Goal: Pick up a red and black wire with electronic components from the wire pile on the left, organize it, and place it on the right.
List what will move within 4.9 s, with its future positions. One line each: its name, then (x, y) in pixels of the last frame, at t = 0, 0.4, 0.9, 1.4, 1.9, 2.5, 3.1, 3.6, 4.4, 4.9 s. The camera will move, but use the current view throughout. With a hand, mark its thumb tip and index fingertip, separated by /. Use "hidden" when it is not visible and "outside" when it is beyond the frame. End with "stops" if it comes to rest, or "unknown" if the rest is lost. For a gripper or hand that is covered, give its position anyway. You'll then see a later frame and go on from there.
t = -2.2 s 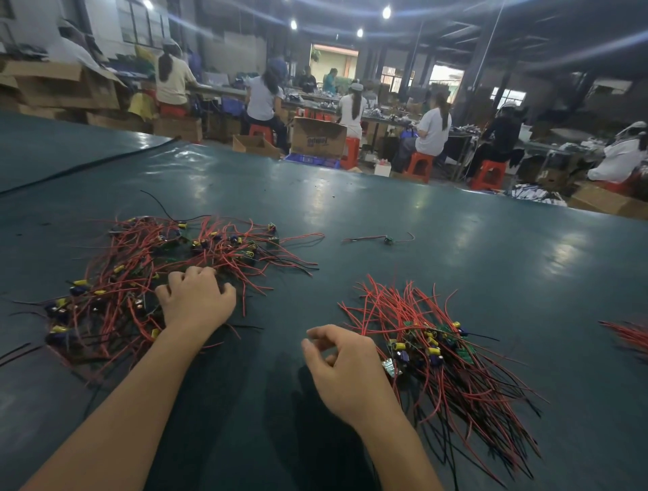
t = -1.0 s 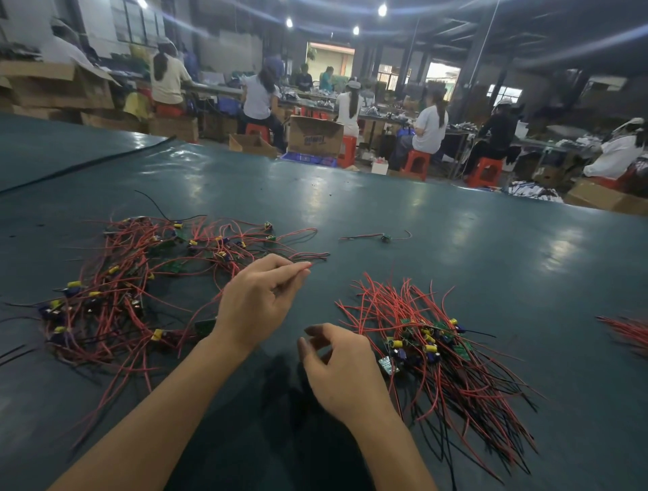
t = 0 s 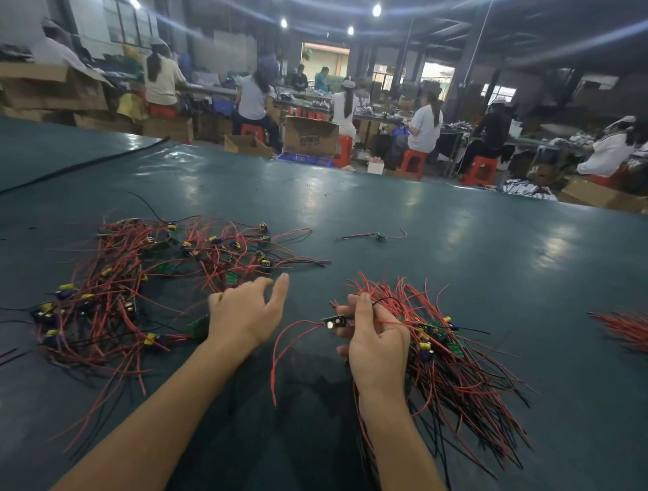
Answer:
red and black wire with small green circuit board: (336, 322) (342, 315) (333, 305) (342, 301) (344, 298) (339, 299) (336, 303) (326, 303) (341, 303) (331, 303)
left hand: (284, 276)/(274, 284) (338, 338)/(351, 310) (333, 291)/(333, 294) (355, 309)/(346, 311) (348, 294)/(356, 318) (338, 296)/(345, 316) (351, 303)/(338, 334) (335, 304)/(321, 335) (349, 296)/(344, 327) (347, 306)/(334, 337)
right hand: (362, 293)/(342, 302) (368, 294)/(352, 299) (335, 300)/(341, 286) (347, 287)/(341, 288) (350, 290)/(347, 289) (344, 293)/(337, 298) (408, 284)/(402, 297) (404, 291)/(396, 296) (345, 294)/(332, 300) (414, 290)/(409, 296)

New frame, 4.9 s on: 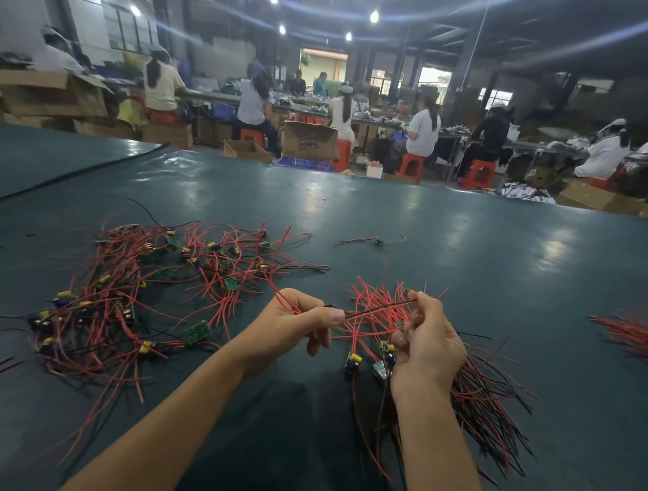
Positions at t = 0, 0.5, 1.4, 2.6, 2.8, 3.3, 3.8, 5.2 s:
red and black wire with small green circuit board: (329, 309) (324, 299) (331, 294) (320, 312) (317, 310) (319, 309) (278, 280) (319, 311)
left hand: (345, 312)/(333, 344) (328, 276)/(335, 322) (345, 309)/(351, 298) (348, 297)/(344, 338) (345, 296)/(342, 338) (346, 298)/(326, 340) (305, 266)/(300, 311) (349, 308)/(327, 346)
right hand: (412, 295)/(407, 301) (341, 292)/(333, 314) (335, 307)/(339, 278) (343, 298)/(339, 298) (343, 297)/(334, 299) (382, 292)/(378, 300) (420, 286)/(410, 294) (424, 290)/(412, 292)

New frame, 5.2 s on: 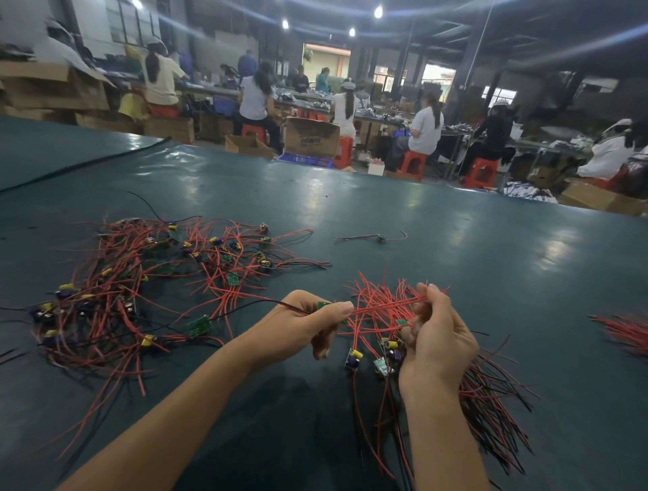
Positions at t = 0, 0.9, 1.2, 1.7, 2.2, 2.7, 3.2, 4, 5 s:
red and black wire with small green circuit board: (321, 307) (408, 321) (370, 378) stops
red and black wire with small green circuit board: (198, 326) (198, 326) (198, 326) (231, 323) (263, 321) (294, 318) (341, 315) (359, 294) (330, 302)
left hand: (351, 304)/(329, 341) (334, 320)/(324, 324) (280, 290)/(276, 278) (245, 301)/(248, 277) (236, 306)/(238, 287) (292, 285)/(295, 273) (316, 292)/(325, 286) (362, 301)/(358, 314) (348, 295)/(335, 337)
right hand: (426, 287)/(414, 289) (415, 287)/(392, 307) (368, 314)/(378, 310) (305, 327)/(301, 325) (310, 322)/(305, 324) (308, 326)/(306, 326) (328, 307)/(326, 334) (367, 286)/(341, 305) (345, 298)/(344, 300)

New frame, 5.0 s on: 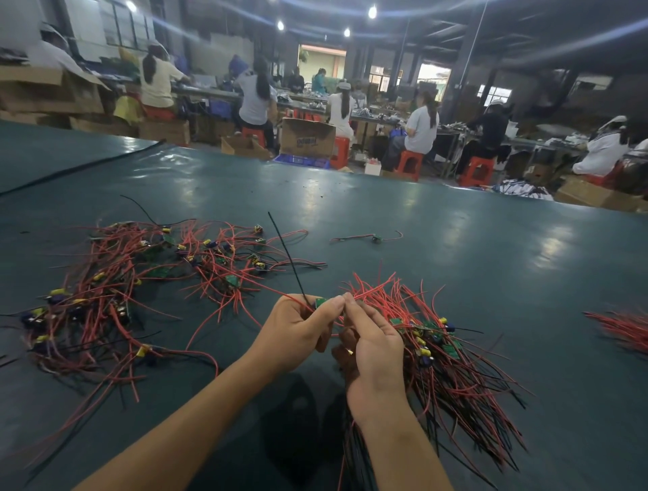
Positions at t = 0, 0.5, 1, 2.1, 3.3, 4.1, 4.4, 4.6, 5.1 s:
red and black wire with small green circuit board: (321, 303) (320, 301) (318, 303) (325, 311) (310, 288) (330, 297) (338, 290) (339, 292) (327, 297)
left hand: (341, 296)/(329, 338) (344, 298)/(320, 338) (342, 301)/(318, 339) (347, 307)/(323, 345) (320, 296)/(329, 280) (325, 304)/(357, 279) (342, 286)/(354, 303) (342, 288)/(351, 303) (325, 288)/(343, 301)
right hand: (338, 298)/(337, 301) (381, 287)/(381, 291) (398, 293)/(402, 289) (376, 292)/(369, 301) (299, 302)/(312, 279) (337, 290)/(313, 310) (343, 290)/(320, 296) (344, 291)/(331, 304) (331, 289)/(320, 294)

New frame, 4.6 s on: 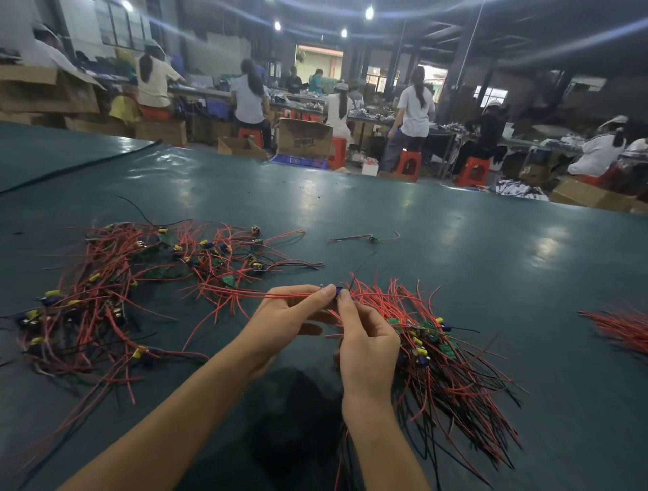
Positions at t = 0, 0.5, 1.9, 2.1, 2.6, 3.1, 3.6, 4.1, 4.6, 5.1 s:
red and black wire with small green circuit board: (335, 292) (324, 297) (307, 299) (302, 296) (307, 301) (306, 300) (318, 301) (308, 300) (325, 296) (343, 354)
left hand: (339, 288)/(348, 303) (322, 288)/(340, 301) (332, 292)/(320, 324) (330, 289)/(314, 323) (335, 298)/(316, 333) (334, 296)/(318, 332) (331, 291)/(320, 328) (335, 295)/(319, 330) (343, 294)/(333, 323) (309, 321)/(319, 320)
right hand: (341, 291)/(328, 304) (327, 289)/(316, 294) (345, 291)/(334, 290) (368, 287)/(357, 291) (406, 297)/(417, 276) (418, 292)/(415, 278) (336, 291)/(315, 303) (404, 286)/(387, 287) (343, 286)/(325, 300) (343, 315)/(344, 339)

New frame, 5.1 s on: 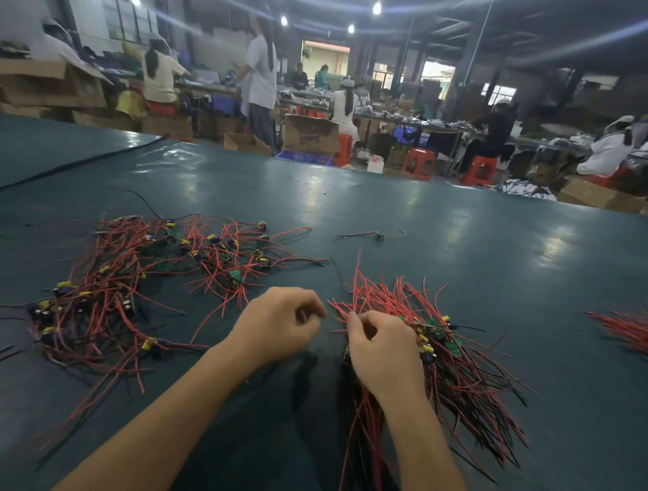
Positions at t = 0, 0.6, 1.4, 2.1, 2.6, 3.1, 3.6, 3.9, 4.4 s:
red and black wire with small green circuit board: (236, 275) (234, 276) (247, 283) (332, 283) (338, 273) (291, 255) (270, 247) (264, 241) (335, 291)
left hand: (315, 317)/(325, 316) (258, 291)/(242, 274) (260, 278)/(259, 286) (332, 304)/(338, 304) (322, 269)/(336, 315) (286, 245)/(301, 255) (262, 232)/(269, 249) (255, 231)/(257, 245) (336, 277)/(320, 295)
right hand: (350, 310)/(350, 335) (334, 313)/(333, 307) (332, 312)/(330, 307) (368, 284)/(332, 297) (347, 294)/(329, 295) (375, 285)/(372, 279) (325, 305)/(333, 292) (316, 305)/(329, 306) (342, 290)/(322, 278)

